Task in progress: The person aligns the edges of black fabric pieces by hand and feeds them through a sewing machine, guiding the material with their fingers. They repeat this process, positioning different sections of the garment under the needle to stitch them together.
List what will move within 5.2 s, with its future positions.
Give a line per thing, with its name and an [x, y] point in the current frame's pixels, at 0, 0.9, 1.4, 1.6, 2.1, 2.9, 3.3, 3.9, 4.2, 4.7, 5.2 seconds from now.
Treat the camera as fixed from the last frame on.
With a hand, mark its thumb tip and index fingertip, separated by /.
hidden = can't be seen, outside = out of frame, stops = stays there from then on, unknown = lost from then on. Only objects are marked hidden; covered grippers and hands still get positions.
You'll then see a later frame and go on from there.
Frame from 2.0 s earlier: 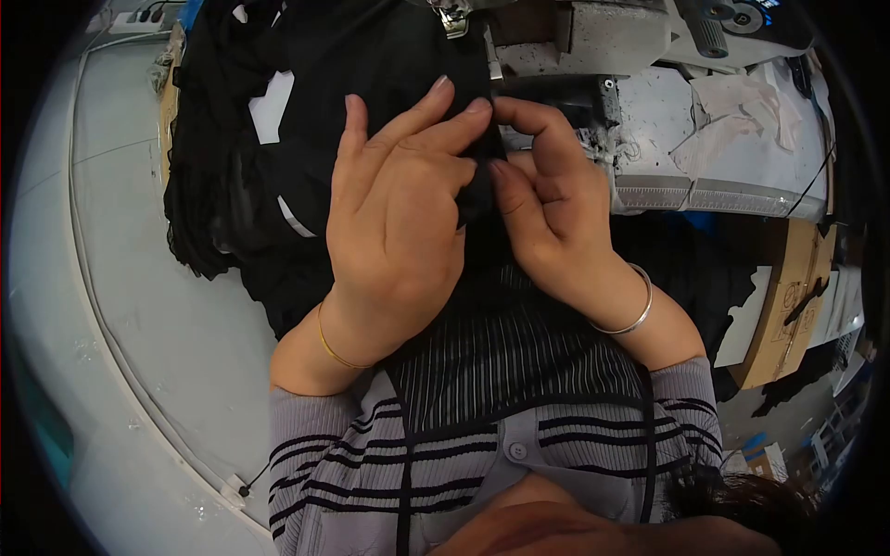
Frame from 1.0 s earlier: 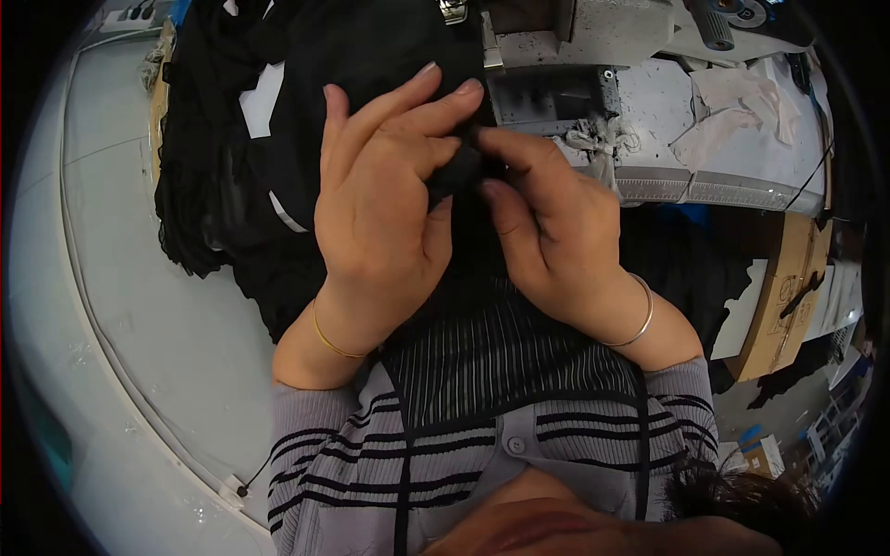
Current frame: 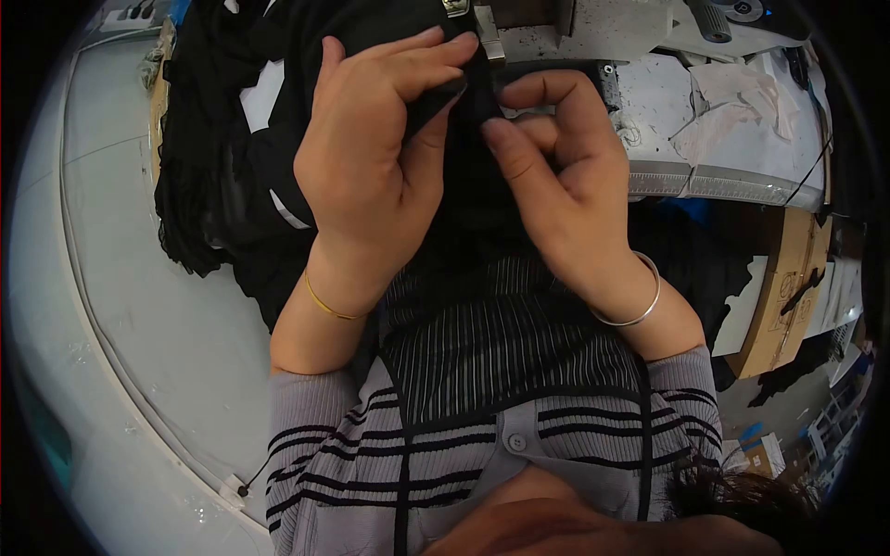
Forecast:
black fabric garment: [452, 118] [386, 47] [471, 126] [459, 112] [415, 63] [403, 56] [388, 38] [408, 102] [347, 152] [380, 172] [389, 137]
left hand: [439, 91]/[448, 81] [475, 111]/[486, 97] [451, 77]/[462, 56] [435, 86]/[452, 51] [447, 120]/[422, 124] [443, 128]/[464, 90] [450, 106]/[482, 80] [405, 102]/[377, 51] [230, 118]/[239, 102] [293, 121]/[284, 94] [350, 18]/[334, 5]
right hand: [493, 132]/[505, 112] [491, 108]/[487, 103] [488, 94]/[479, 87] [485, 96]/[480, 88] [482, 99]/[479, 87] [486, 107]/[479, 85] [489, 113]/[475, 85] [474, 107]/[481, 109] [424, 243]/[452, 216] [480, 337]/[507, 307] [453, 184]/[463, 192]

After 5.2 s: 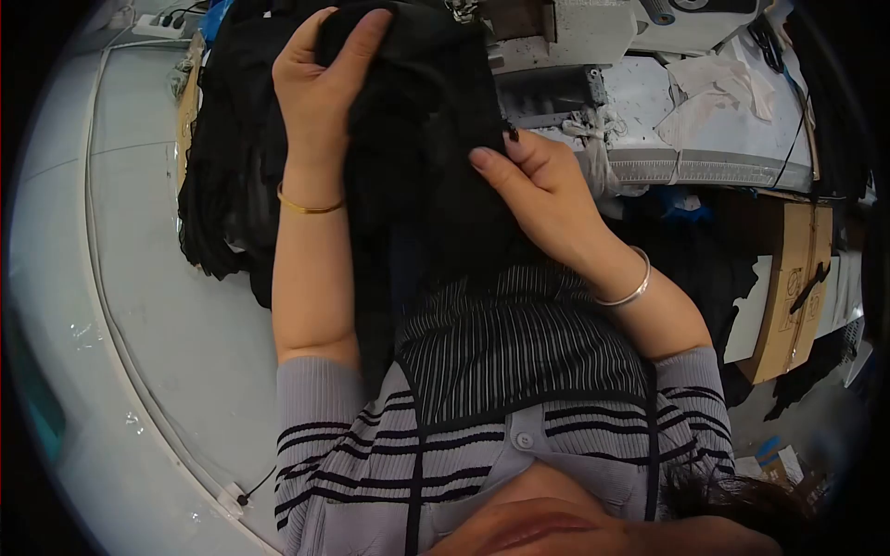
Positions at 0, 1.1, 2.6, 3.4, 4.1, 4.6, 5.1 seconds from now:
black fabric garment: [410, 125] [419, 110] [411, 61] [353, 59] [409, 116] [419, 120] [409, 64]
left hand: [380, 30]/[367, 19] [360, 44]/[344, 23] [482, 124]/[472, 116] [469, 64]/[468, 52] [371, 114]/[382, 100] [371, 89]/[341, 118] [454, 141]/[468, 128]
right hand: [464, 165]/[473, 176] [486, 110]/[495, 92] [496, 114]/[474, 88] [474, 99]/[474, 108] [432, 166]/[442, 169] [477, 108]/[475, 110] [492, 144]/[491, 131]

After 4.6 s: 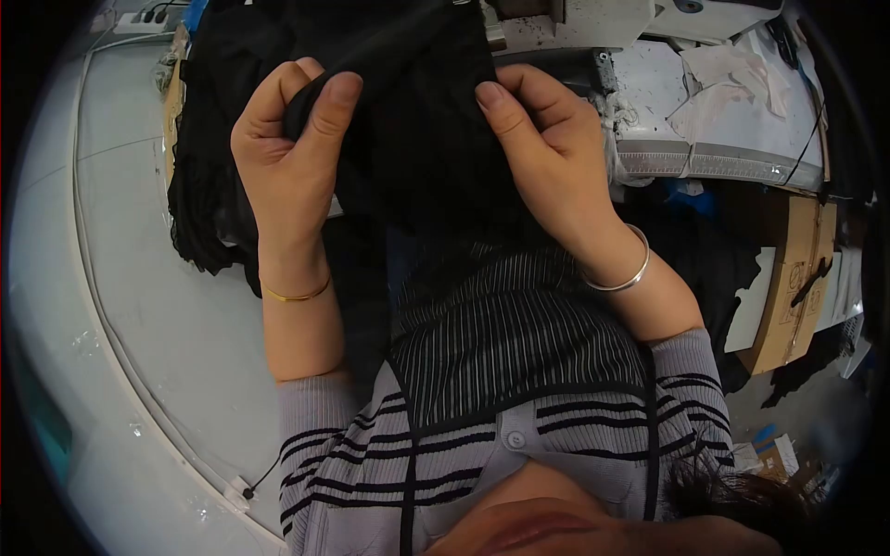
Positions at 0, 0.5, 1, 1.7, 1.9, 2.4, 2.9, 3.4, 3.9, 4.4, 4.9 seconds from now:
black fabric garment: [410, 111] [398, 49] [433, 85] [444, 71] [439, 85] [440, 94] [446, 75] [390, 96] [416, 137] [405, 169] [405, 183]
left hand: [354, 79]/[322, 113] [451, 137]/[467, 123] [439, 74]/[446, 55] [386, 49]/[393, 35] [392, 42]/[402, 20] [388, 31]/[389, 14] [433, 51]/[443, 37] outside [369, 154]/[357, 143] [391, 183]/[363, 155] [362, 149]/[346, 141]
right hand: [476, 96]/[474, 97] [494, 137]/[492, 122] [481, 92]/[474, 82] [492, 86]/[498, 45] [474, 98]/[452, 32] [489, 104]/[446, 36] [466, 98]/[478, 55] [425, 156]/[432, 131] [472, 225]/[471, 210] [480, 274]/[499, 269] [485, 288]/[503, 283]

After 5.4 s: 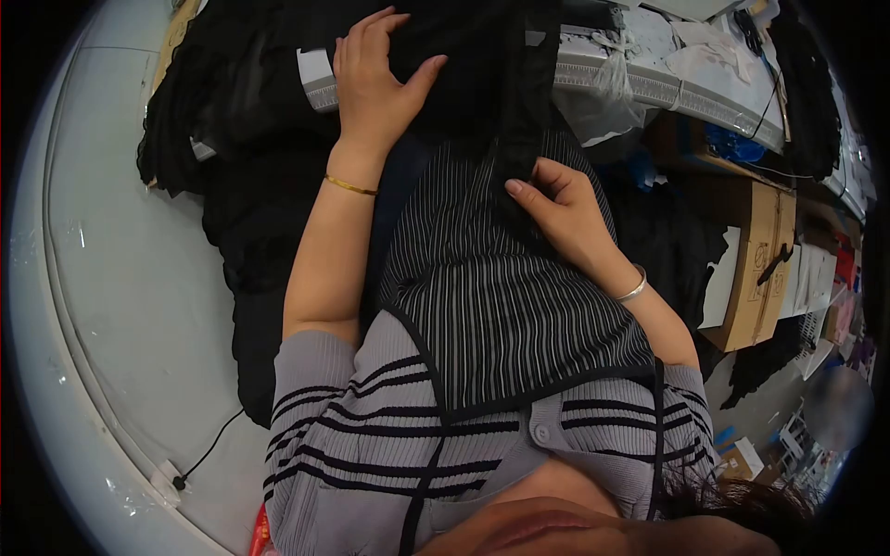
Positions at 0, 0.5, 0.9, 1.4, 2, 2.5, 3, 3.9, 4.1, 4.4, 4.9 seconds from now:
black fabric garment: [445, 83] [458, 63] [437, 31] [460, 58] [448, 120] [469, 156] [479, 93] outside outside outside outside
left hand: [443, 57]/[416, 17] [442, 69]/[432, 37] [359, 4]/[362, 7] [434, 42]/[418, 20] [362, 104]/[356, 95] [489, 218]/[510, 215] [448, 169]/[456, 160] outside outside outside [547, 11]/outside
right hand: [508, 187]/[516, 197] [512, 183]/[528, 195] [516, 180]/[514, 181] [514, 183]/[515, 186] [514, 208]/[524, 221] [525, 235]/[511, 244] [539, 201]/[534, 193] [521, 15]/[528, 20] [541, 19]/outside [529, 18]/outside [556, 41]/[556, 2]

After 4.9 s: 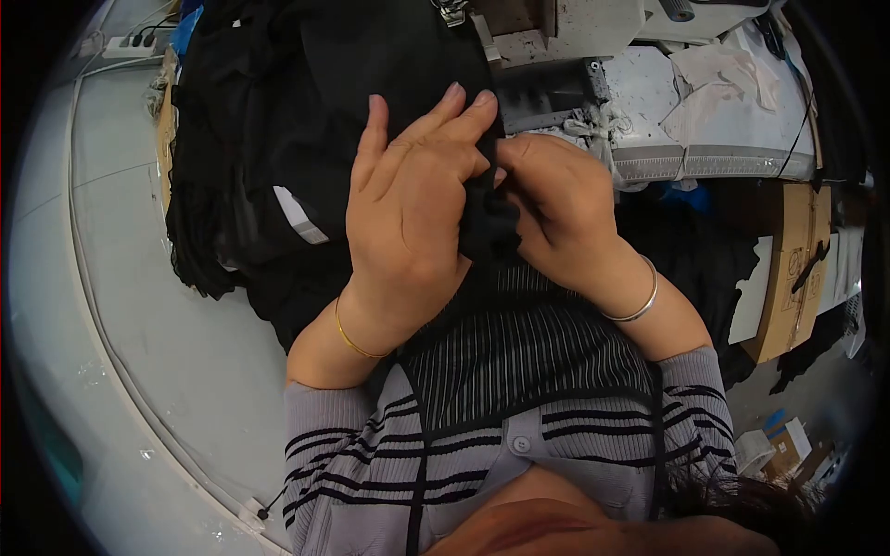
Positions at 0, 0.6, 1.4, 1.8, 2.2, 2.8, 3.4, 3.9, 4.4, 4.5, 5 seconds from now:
black fabric garment: [389, 76] [396, 55] [439, 129] [440, 106] [443, 109] [437, 101] [443, 114] [437, 118] [432, 97] stops
left hand: [476, 178]/[475, 164] [447, 125]/[440, 124] [434, 85]/[442, 69] [411, 78]/[411, 52] [453, 100]/[452, 72] [395, 50]/[394, 35] [406, 47]/[412, 34] [416, 54]/[422, 37] [400, 76]/[412, 47] [387, 67]/[390, 46] [383, 77]/[394, 56]
right hand: [506, 183]/[490, 148] [504, 150]/[461, 94] [498, 143]/[458, 78] [496, 152]/[480, 83] [490, 143]/[468, 83] [486, 151]/[488, 81] [484, 149]/[487, 142] [500, 169]/[478, 119] [504, 154]/[479, 73] [500, 150]/[463, 67] [510, 152]/[487, 92]

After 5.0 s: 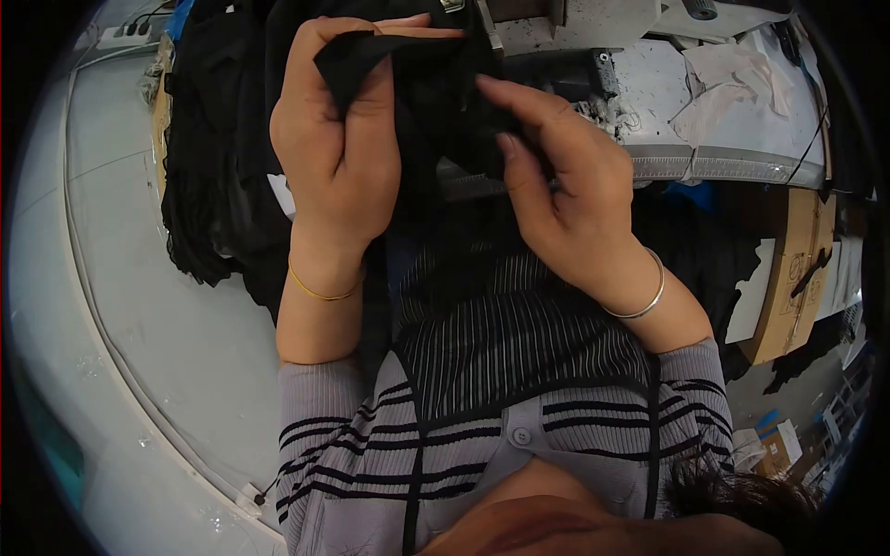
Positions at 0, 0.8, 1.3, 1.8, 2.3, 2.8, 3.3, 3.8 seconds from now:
black fabric garment: [424, 90] [426, 94] [423, 86] [431, 122] [406, 133] [457, 106] [418, 81] [405, 79]
left hand: [374, 67]/[385, 44] [411, 84]/[417, 56] [377, 53]/[372, 24] [447, 182]/[459, 185] [307, 97]/[301, 78] [425, 144]/[427, 136] [404, 83]/[395, 71] [424, 65]/[435, 56]
right hand: [510, 147]/[487, 83] [489, 132]/[461, 95] [477, 135]/[485, 104] [500, 190]/[495, 179] [496, 154]/[493, 141] [506, 152]/[506, 135] [498, 111]/[494, 84] [493, 127]/[469, 78]

